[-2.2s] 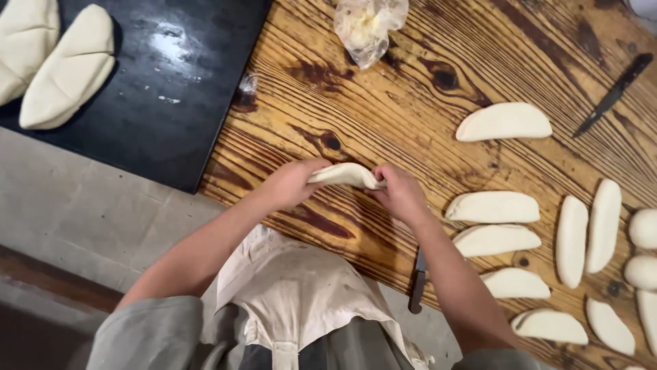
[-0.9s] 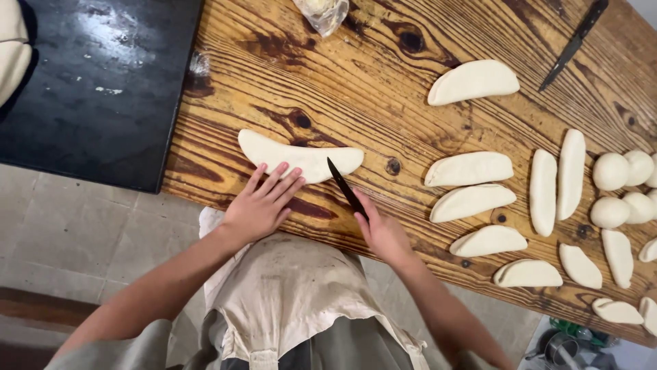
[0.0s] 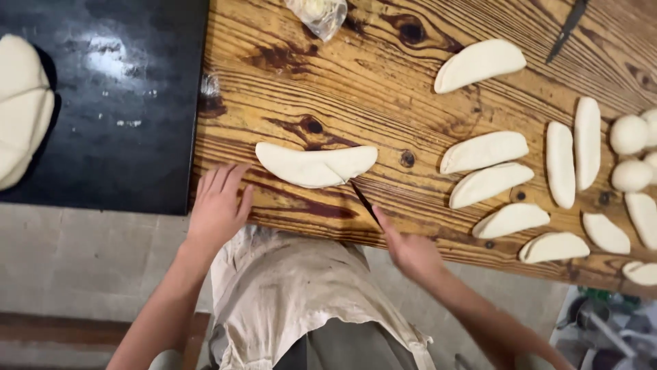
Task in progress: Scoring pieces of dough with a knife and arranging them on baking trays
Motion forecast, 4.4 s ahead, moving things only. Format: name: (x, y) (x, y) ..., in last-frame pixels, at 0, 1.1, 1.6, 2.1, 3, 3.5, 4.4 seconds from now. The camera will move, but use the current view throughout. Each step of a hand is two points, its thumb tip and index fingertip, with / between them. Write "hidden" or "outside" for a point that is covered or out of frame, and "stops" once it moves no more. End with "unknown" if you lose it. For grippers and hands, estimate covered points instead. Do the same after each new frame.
large kitchen knife with dark handle: (368, 207) (382, 177) (385, 188) stops
folded oblong dough piece: (316, 165) (308, 171) (329, 169) (223, 172) (65, 135) (66, 148) (66, 148)
folded oblong dough piece: (479, 64) (479, 64) (479, 64) (479, 64) (479, 64) (479, 64) (461, 74)
left hand: (252, 191)/(251, 166) (273, 182)/(274, 148) (296, 199)/(297, 174) (190, 208)/(196, 177) (26, 189)/outside (55, 219)/(58, 200) (246, 274)/(242, 262)
right hand: (386, 242)/(370, 209) (358, 209)/(377, 188) (332, 170)/(355, 159) (211, 157)/(204, 142) (71, 79)/(85, 51) (317, 176)/(324, 164) (482, 56)/(498, 43)

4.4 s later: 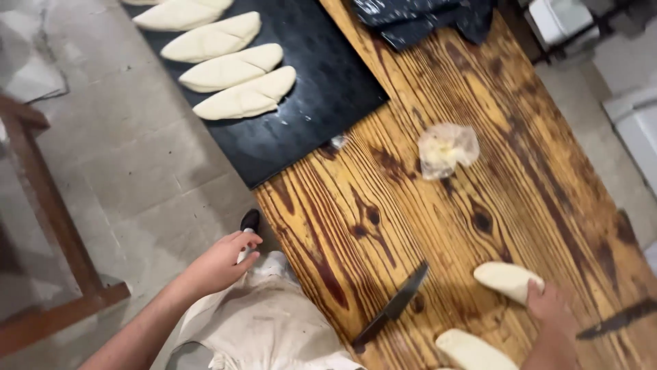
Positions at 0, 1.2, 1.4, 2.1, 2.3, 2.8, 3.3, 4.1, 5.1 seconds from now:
large kitchen knife with dark handle: (391, 305) (391, 305) (391, 305) (383, 312) (361, 279) (344, 241) (321, 261) (315, 250) (392, 288)
folded oblong dough piece: (508, 281) (350, 218) (338, 221) (331, 221) (331, 221) (331, 221) (331, 221) (331, 221) (333, 231)
left hand: (258, 255)/(261, 246) (315, 177)/(330, 183) (309, 210)/(304, 190) (286, 230)/(295, 212) (276, 241)/(283, 229) (263, 250)/(270, 241) (241, 217)/(250, 215) (210, 165)/(225, 167) (312, 232)/(326, 216)
right hand: (534, 277)/(551, 281) (366, 261)/(362, 249) (353, 284)/(356, 266) (371, 303)/(373, 305) (350, 295)/(365, 281) (345, 283)/(346, 246) (305, 280)/(326, 255) (282, 257)/(314, 241) (346, 240)/(371, 247)

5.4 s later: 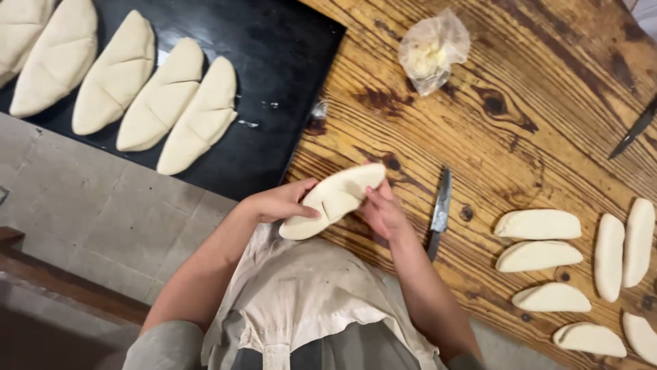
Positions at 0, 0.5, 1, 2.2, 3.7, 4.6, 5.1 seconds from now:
folded oblong dough piece: (333, 199) (240, 127) (225, 110) (143, 53) stops
scored oblong dough piece: (16, 33) (16, 33) (16, 33) (16, 33) outside outside outside
left hand: (319, 213)/(327, 194) (235, 143)/(233, 130) (217, 162)/(208, 136) (120, 174)/(120, 158) outside outside outside
right hand: (361, 189)/(370, 163) (251, 93)/(264, 79) (240, 86)/(259, 66) (252, 118)/(250, 98) outside outside outside

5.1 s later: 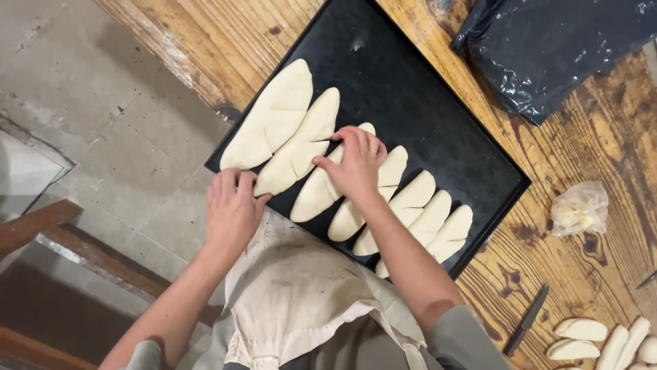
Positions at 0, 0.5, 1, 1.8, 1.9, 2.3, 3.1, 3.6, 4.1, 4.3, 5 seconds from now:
scored oblong dough piece: (357, 208) (357, 208) (357, 208) (379, 184) (378, 187) (370, 182) (362, 187) stops
scored oblong dough piece: (323, 183) (343, 168) (339, 167) (331, 169) stops
left hand: (269, 200)/(255, 176) (353, 183)/(339, 146) (352, 182)/(346, 138) (378, 213)/(365, 176) (377, 210)/(365, 182) (369, 234)/(373, 195) (410, 229)/(401, 200) (406, 227)/(403, 203) (403, 250)/(406, 223) (410, 246)/(412, 215) (428, 274)/(433, 239)
right hand: (315, 158)/(336, 137) (351, 158)/(371, 134) (350, 148)/(369, 122) (388, 178)/(400, 155) (388, 180)/(398, 158) (390, 171)/(402, 148) (424, 196)/(439, 182) (418, 197)/(435, 172) (413, 184)/(429, 161) (420, 185)/(430, 167) (448, 221)/(459, 209)

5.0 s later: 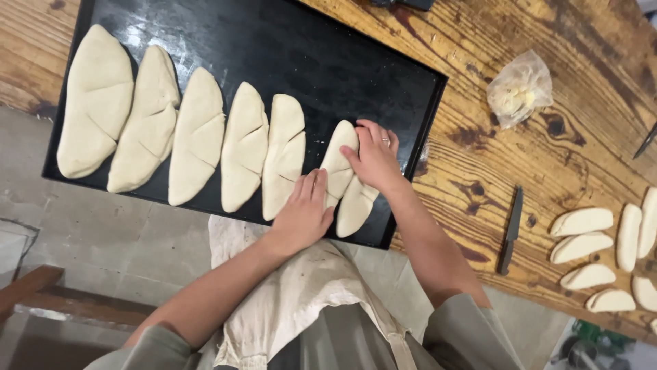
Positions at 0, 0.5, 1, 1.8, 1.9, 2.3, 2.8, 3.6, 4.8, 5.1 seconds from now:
large kitchen knife with dark handle: (510, 230) (510, 230) (510, 230) (510, 230) (510, 230) (510, 230) (510, 230) (507, 223) (545, 307) (573, 273)
folded oblong dough piece: (337, 164) (339, 168) (322, 156) (318, 174) stops
folded oblong dough piece: (358, 200) (358, 200) (358, 200) (368, 172) (368, 167) (360, 169) (361, 178) stops
folded oblong dough piece: (582, 221) (582, 221) (582, 221) (582, 221) (582, 221) (582, 221) (582, 221) (582, 221) (627, 231) (550, 214)
left hand: (330, 210)/(323, 171) (339, 194)/(318, 166) (330, 207)/(322, 172) (372, 215)/(348, 174) (372, 206)/(348, 170) (370, 214)/(357, 177) (384, 242)/(391, 220) (556, 248)/(551, 235) (655, 246)/(654, 224) (585, 233)/(588, 213)
right hand: (342, 147)/(355, 131) (340, 172)/(354, 143) (325, 150)/(329, 119) (366, 156)/(384, 140) (370, 156)/(383, 143) (365, 152)/(373, 137) (428, 192)/(436, 182) (528, 263)/(528, 257) (542, 328)/(534, 325) (572, 297)/(565, 290)

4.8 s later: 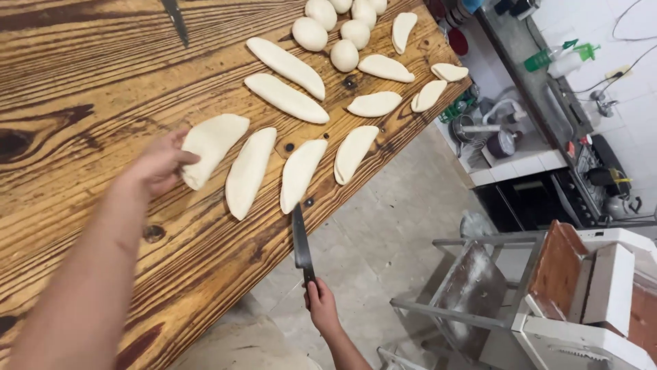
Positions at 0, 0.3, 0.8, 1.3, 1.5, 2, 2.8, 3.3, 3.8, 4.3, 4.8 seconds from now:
large kitchen knife with dark handle: (302, 252) (252, 221) (174, 204) (174, 204) (174, 204) (170, 201) (123, 325) (116, 334) outside outside (155, 273)
folded oblong dough piece: (214, 147) (95, 254) (68, 289) (93, 330) (92, 332) (95, 331) stops
left hand: (199, 161)/(189, 131) (69, 279)/(98, 221) (14, 347)/outside outside outside (122, 369)/(103, 339) outside outside outside outside outside
right hand: (310, 282)/(303, 288) (263, 256)/(262, 249) (145, 247)/(141, 217) (129, 317)/(95, 317) (126, 363)/(90, 348) (189, 236)/(176, 214) (173, 327)/(136, 321) (169, 338)/(131, 332) outside outside (155, 313)/(147, 287)

